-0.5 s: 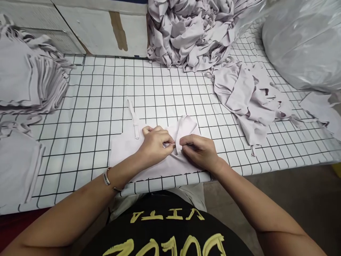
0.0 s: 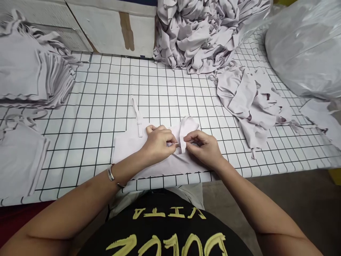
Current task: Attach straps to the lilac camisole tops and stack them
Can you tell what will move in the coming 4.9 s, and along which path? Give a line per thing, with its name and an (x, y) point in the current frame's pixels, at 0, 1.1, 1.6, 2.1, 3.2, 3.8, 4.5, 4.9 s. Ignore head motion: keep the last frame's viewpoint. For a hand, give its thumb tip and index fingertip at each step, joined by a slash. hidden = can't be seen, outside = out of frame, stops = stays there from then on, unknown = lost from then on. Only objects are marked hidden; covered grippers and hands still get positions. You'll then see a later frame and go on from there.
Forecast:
right hand: (187, 141)/(188, 138) (183, 143)/(186, 135) (182, 143)/(188, 138) (182, 144)/(190, 139) (183, 144)/(196, 142) (183, 146)/(194, 149) (182, 149)/(192, 154) (183, 144)/(197, 145)

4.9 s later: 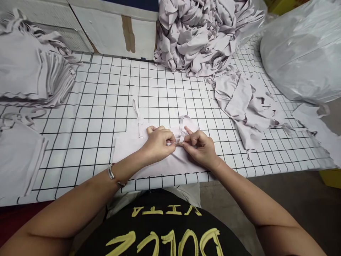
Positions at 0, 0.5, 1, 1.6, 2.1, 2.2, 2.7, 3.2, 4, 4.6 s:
left hand: (174, 145)/(172, 147) (174, 145)/(171, 147) (177, 145)/(176, 146) (177, 146)/(176, 146) (181, 145)/(177, 146) (181, 145)/(177, 146) (179, 145)/(176, 146) (180, 146)/(177, 146) (181, 146)/(175, 145) (181, 142)/(178, 144)
right hand: (182, 145)/(196, 146) (179, 141)/(193, 140) (181, 141)/(194, 134) (182, 147)/(175, 135) (183, 151)/(184, 143) (183, 148)/(185, 143) (187, 154)/(190, 145) (193, 150)/(187, 137) (184, 146)/(182, 144) (181, 142)/(182, 141)

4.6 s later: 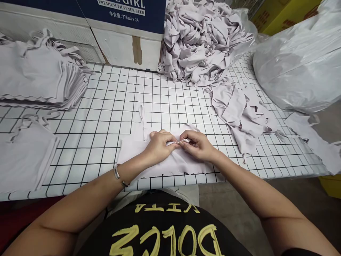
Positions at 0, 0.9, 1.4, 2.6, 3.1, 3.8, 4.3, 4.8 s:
lilac camisole top: (164, 156) (164, 157) (165, 151) hidden outside hidden hidden outside
lilac camisole top: hidden hidden hidden hidden hidden (240, 104) (266, 108) (185, 127)
left hand: (181, 144)/(178, 146) (181, 145)/(179, 145) (178, 151)/(174, 136) outside outside (183, 108)/(181, 104) (262, 100)/(253, 100) (178, 91)/(176, 84)
right hand: (181, 144)/(182, 144) (181, 142)/(181, 142) (175, 110)/(178, 107) outside (11, 173)/(17, 162) (234, 105)/(239, 104) (267, 79)/(265, 77) (221, 99)/(219, 100)

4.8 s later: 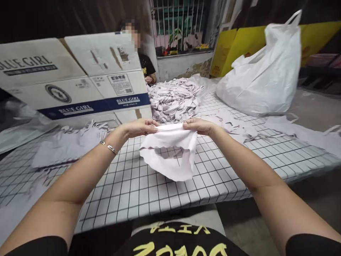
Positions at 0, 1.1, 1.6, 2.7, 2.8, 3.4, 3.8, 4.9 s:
lilac camisole top: (170, 149) (152, 135) (157, 132) (162, 178) (158, 180) (166, 180) (163, 181) (162, 182)
left hand: (159, 131)/(159, 127) (121, 132)/(121, 131) (127, 144)/(125, 148) (125, 187)/(122, 192) (129, 162)/(125, 168) (139, 130)/(140, 128) (140, 130)/(140, 128) (146, 179)/(144, 178)
right hand: (184, 128)/(187, 128) (181, 123)/(178, 117) (190, 133)/(192, 130) (186, 179)/(185, 175) (162, 183)/(157, 174) (137, 206)/(130, 185) (146, 151)/(143, 152) (149, 155)/(152, 153)

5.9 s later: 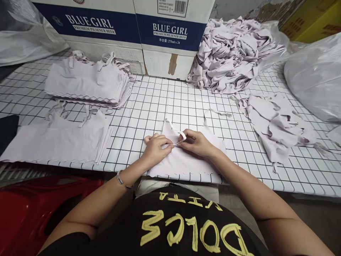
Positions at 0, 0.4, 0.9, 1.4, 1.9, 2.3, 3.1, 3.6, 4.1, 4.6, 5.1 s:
lilac camisole top: (185, 158) (185, 158) (186, 158) (185, 157) (184, 157) (187, 153) (186, 153) (196, 164) (196, 166) (194, 163) (188, 160)
left hand: (174, 146)/(174, 147) (174, 146)/(173, 148) (174, 146)/(173, 148) (173, 145)/(171, 148) (165, 156)/(155, 155) (153, 177)/(154, 169) (225, 187)/(220, 183) (223, 120)/(237, 137) (237, 127)/(244, 126) (235, 117)/(235, 122) (198, 157)/(194, 154)
right hand: (179, 145)/(181, 142) (178, 145)/(180, 143) (178, 145)/(181, 143) (174, 144)/(179, 141) (162, 128)/(166, 121) (201, 148)/(200, 142) (213, 111)/(217, 110) (237, 130)/(234, 118) (234, 151)/(228, 148) (223, 144)/(220, 143) (218, 143)/(218, 140)

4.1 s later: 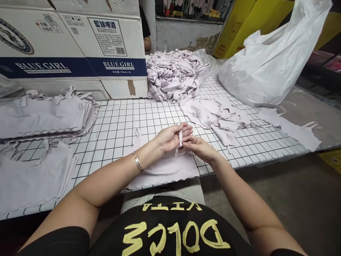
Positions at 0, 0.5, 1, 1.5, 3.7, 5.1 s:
lilac camisole top: (163, 167) (160, 165) (157, 164) (157, 164) (63, 133) (1, 190)
left hand: (183, 126)/(187, 124) (180, 119)/(181, 122) (166, 159)/(163, 158) (170, 156)/(169, 157) outside (46, 187)/(41, 171)
right hand: (183, 145)/(181, 144) (176, 142)/(177, 142) (174, 142)/(175, 140) (171, 153)/(172, 148) unknown

